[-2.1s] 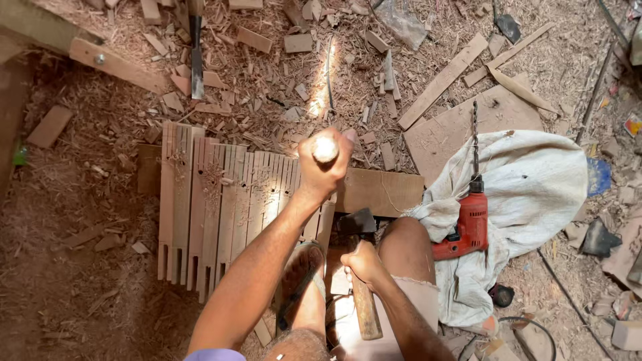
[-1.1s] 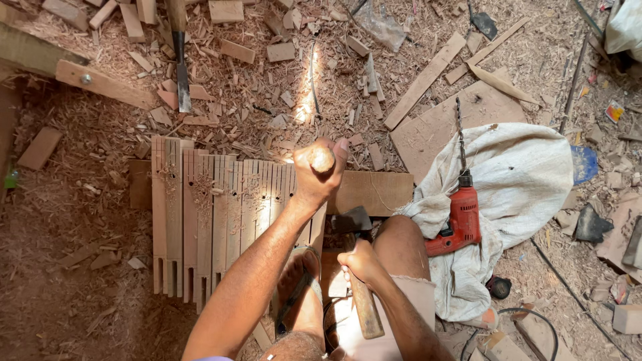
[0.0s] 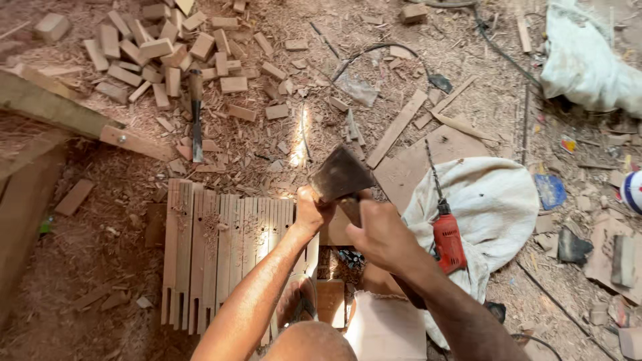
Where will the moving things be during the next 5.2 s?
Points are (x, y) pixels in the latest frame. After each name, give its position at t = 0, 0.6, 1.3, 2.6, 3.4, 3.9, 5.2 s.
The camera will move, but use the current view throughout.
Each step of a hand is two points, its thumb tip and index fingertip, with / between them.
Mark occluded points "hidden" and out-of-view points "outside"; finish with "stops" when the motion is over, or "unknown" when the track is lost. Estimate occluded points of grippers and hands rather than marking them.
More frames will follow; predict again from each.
wooden-handled chisel: (321, 202) (321, 199) (325, 196) (320, 152) (318, 168) (320, 156) (311, 165)
hatchet with wooden handle: (354, 203) (375, 187) (361, 185) (357, 159) (339, 160) (353, 271) (345, 275)
left hand: (335, 189)/(328, 188) (341, 186)/(328, 196) (339, 189)/(334, 194) (326, 151)/(324, 156) (329, 162)/(330, 163) (326, 147)/(326, 156) (327, 145)/(324, 158)
right hand: (352, 222)/(365, 222) (364, 213)/(388, 218) (344, 201)/(356, 203) (352, 183)/(361, 191) (333, 178)/(331, 171) (339, 274)/(339, 264) (329, 279)/(332, 278)

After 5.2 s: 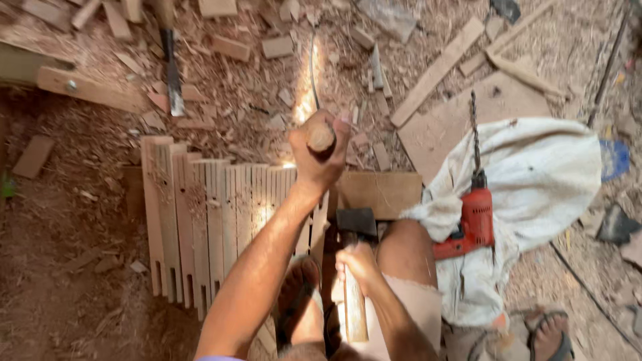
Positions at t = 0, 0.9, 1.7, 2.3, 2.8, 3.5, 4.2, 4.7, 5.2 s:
wooden-handled chisel: (321, 140) (335, 102) (342, 95) (347, 72) (335, 73) (334, 72) (330, 112) (306, 152) (335, 156)
hatchet with wooden handle: (354, 254) (351, 248) (371, 237) (395, 19) (357, 60) (380, 38) (385, 90) (398, 264) (454, 206)
left hand: (346, 112)/(339, 130) (353, 94)/(351, 117) (356, 92)/(356, 105) (360, 76)/(359, 88) (353, 68)/(352, 85) (348, 74)/(350, 83) (348, 114)/(344, 129) (333, 136)/(326, 159) (355, 150)/(345, 169)
right hand: (335, 257)/(339, 256) (337, 257)/(340, 258) (356, 247)/(357, 241) (372, 56)/(377, 53) (369, 78)/(375, 78) (352, 51)/(361, 55) (375, 113)/(382, 123) (382, 271)/(388, 264) (427, 229)/(436, 231)

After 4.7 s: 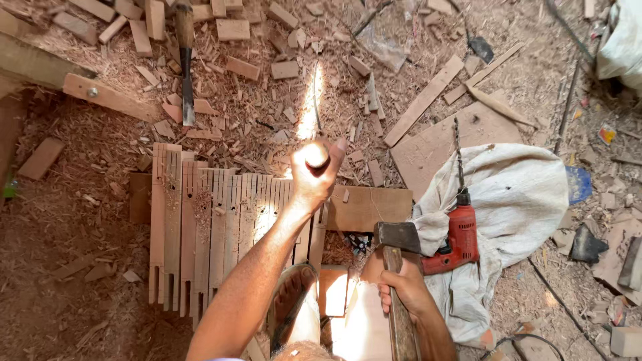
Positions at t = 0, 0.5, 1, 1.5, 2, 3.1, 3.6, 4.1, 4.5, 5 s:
wooden-handled chisel: (317, 158) (339, 166) (333, 156) (331, 153) (334, 167) (333, 134) (335, 139) (309, 148) (306, 174) (334, 159)
hatchet with wooden handle: (394, 269) (449, 204) (398, 170) (376, 161) (371, 166) (364, 129) (363, 138) (394, 272) (389, 260) (489, 169)
left hand: (342, 145)/(335, 166) (357, 161)/(348, 178) (351, 153)/(344, 167) (352, 144)/(337, 159) (350, 155)/(350, 158) (356, 130)/(351, 135) (346, 136)/(347, 147) (328, 148)/(319, 166) (328, 162)/(328, 174) (353, 150)/(347, 169)
right hand: (380, 275)/(385, 270) (426, 225)/(434, 226) (394, 195)/(404, 189) (372, 181)/(376, 174) (366, 187)/(364, 174) (364, 154)/(356, 134) (358, 163)/(354, 144) (378, 279)/(381, 282) (378, 276)/(381, 274) (437, 192)/(446, 194)

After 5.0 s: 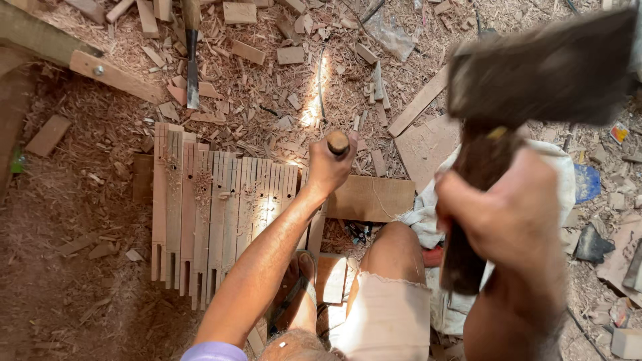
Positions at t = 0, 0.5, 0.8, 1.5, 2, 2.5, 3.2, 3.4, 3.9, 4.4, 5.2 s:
wooden-handled chisel: (337, 144) (340, 111) (339, 140) (344, 139) (337, 124) (339, 129) (334, 120) (341, 121) (325, 126) (308, 161) (319, 178)
hatchet with wooden handle: (492, 150) (429, 106) (363, 127) (362, 125) (357, 115) (353, 113) (384, 133) (391, 193) (362, 261) (383, 260) (355, 191)
left hand: (356, 136)/(350, 155) (355, 111)/(348, 120) (355, 133)/(349, 135) (357, 132)/(358, 143) (356, 122)/(355, 134) (355, 131)/(350, 146) (348, 128)/(342, 143) (348, 117)/(343, 130) (337, 127)/(333, 140) (331, 150)/(328, 162) (340, 170)/(338, 167)
right hand: (436, 174)/(445, 176) (414, 143)/(421, 152) (362, 148)/(365, 139) (366, 150)/(368, 136) (359, 138)/(368, 129) (349, 133)/(361, 123) (377, 165)/(378, 164) (371, 208)/(379, 178) (349, 273)/(351, 272) (370, 274)/(371, 267) (348, 211)/(359, 206)

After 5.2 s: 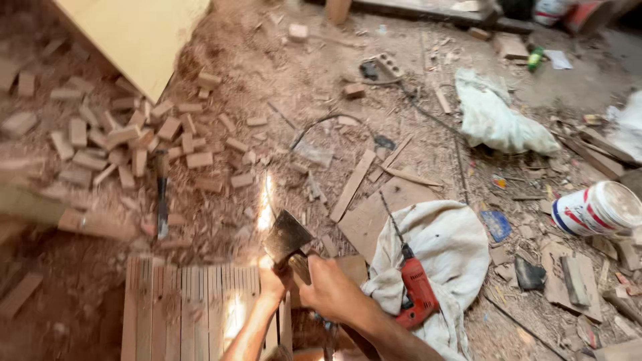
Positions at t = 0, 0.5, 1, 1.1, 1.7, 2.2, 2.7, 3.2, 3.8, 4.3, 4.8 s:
wooden-handled chisel: (278, 269) (274, 265) (270, 262) (270, 261) (268, 254) (278, 233) (281, 228) (282, 226) (280, 230) (284, 236) (280, 218)
hatchet with wooden handle: (300, 265) (287, 273) (286, 256) (287, 257) (293, 260) (285, 222) (288, 213) (287, 213) (290, 216) (293, 210) (297, 206)
left hand: (294, 257)/(292, 256) (294, 233)/(291, 232) (288, 242)/(288, 235) (283, 234)/(282, 227) (285, 220)/(285, 219) (295, 225)/(296, 228) (295, 221)/(296, 230) (295, 225)/(300, 226) (291, 222)/(292, 218) (293, 216)/(295, 221) (291, 218)/(290, 232)
right hand: (297, 281)/(307, 277) (288, 278)/(292, 268) (293, 267)/(293, 258) (294, 274)/(298, 270) (299, 275)/(300, 270) (289, 238)/(289, 225) (289, 227)/(286, 219) (291, 227)/(295, 220) (295, 235)/(295, 229) (293, 228)/(295, 215) (294, 224)/(296, 217)

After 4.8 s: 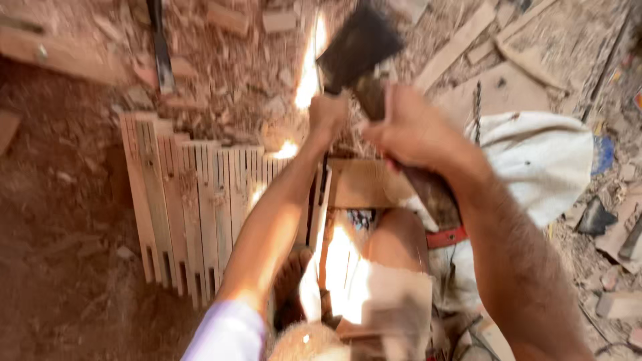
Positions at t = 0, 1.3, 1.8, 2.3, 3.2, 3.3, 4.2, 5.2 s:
wooden-handled chisel: (331, 93) (265, 100) (300, 164) (332, 168) (319, 189) (331, 185) (322, 182) (315, 169)
hatchet with wooden handle: (375, 98) (341, 259) (367, 257) (411, 249) (357, 201) (376, 205) (341, 241) (381, 219)
left hand: (347, 97)/(341, 116) (294, 93)/(297, 113) (330, 147)/(320, 170) (356, 152)/(339, 172) (342, 169)/(344, 170) (355, 166)/(348, 177) (350, 164)/(333, 176) (343, 168)/(331, 179)
right hand: (364, 127)/(369, 117) (329, 273)/(334, 267) (351, 267)/(355, 257) (385, 265)/(395, 260) (360, 223)/(374, 213) (376, 232)/(393, 224) (326, 233)/(329, 238) (365, 243)/(370, 238)

